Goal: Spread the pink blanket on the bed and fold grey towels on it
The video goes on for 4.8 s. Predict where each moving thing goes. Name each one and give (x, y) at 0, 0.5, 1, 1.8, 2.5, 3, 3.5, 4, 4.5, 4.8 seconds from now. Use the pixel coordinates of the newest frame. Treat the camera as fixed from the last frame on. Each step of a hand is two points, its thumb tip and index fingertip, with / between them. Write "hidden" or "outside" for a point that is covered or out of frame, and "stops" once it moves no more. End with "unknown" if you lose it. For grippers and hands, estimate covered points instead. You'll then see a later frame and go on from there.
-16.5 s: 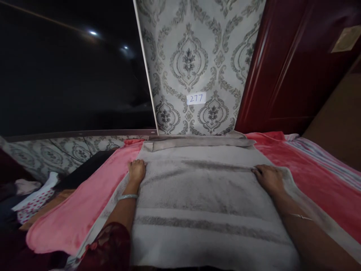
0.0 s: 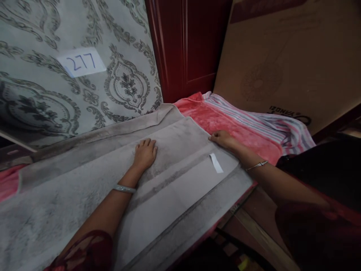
grey striped towel: (135, 184) (139, 180) (144, 180) (134, 203) stops
left hand: (155, 148)/(156, 143) (177, 156)/(175, 144) (189, 161)/(184, 145) (104, 194)/(99, 181) (60, 210)/(55, 200) (66, 210)/(60, 200) (70, 212)/(64, 202) (55, 227)/(54, 212) (53, 224)/(49, 210) (77, 201)/(75, 188)
right hand: (207, 139)/(212, 141) (209, 139)/(213, 143) (187, 148)/(184, 138) (190, 148)/(189, 139) (168, 140)/(166, 133) (181, 130)/(182, 125) (149, 162)/(146, 154) (143, 178)/(139, 165) (141, 178)/(138, 166) (140, 179)/(137, 167)

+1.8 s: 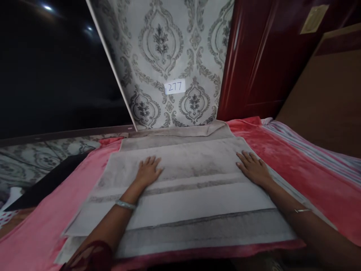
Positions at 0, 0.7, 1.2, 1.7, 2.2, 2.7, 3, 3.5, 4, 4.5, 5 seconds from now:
left hand: (162, 168)/(159, 159) (138, 166)/(135, 160) (140, 168)/(137, 161) (142, 170)/(138, 163) (135, 174)/(133, 166) (134, 172)/(132, 163) (145, 165)/(144, 158) (141, 160)/(140, 155) (140, 159)/(139, 153) (139, 157)/(139, 151) (164, 178)/(165, 166)
right hand: (237, 163)/(236, 154) (215, 149)/(214, 143) (230, 144)/(231, 141) (195, 160)/(192, 153) (188, 170)/(185, 160) stops

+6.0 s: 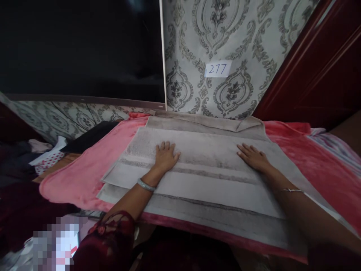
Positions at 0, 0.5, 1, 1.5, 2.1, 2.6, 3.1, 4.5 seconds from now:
left hand: (179, 153)/(174, 145) (172, 151)/(168, 143) (171, 150)/(168, 143) (175, 152)/(174, 145) (170, 142)/(170, 135) (149, 134)/(145, 130) (186, 149)/(182, 141) (183, 145)/(181, 138)
right hand: (237, 151)/(236, 145) (193, 151)/(191, 144) (263, 146)/(266, 143) (205, 156)/(202, 147) (205, 160)/(202, 151) (205, 160)/(202, 151) (205, 158)/(202, 149) (259, 150)/(260, 144)

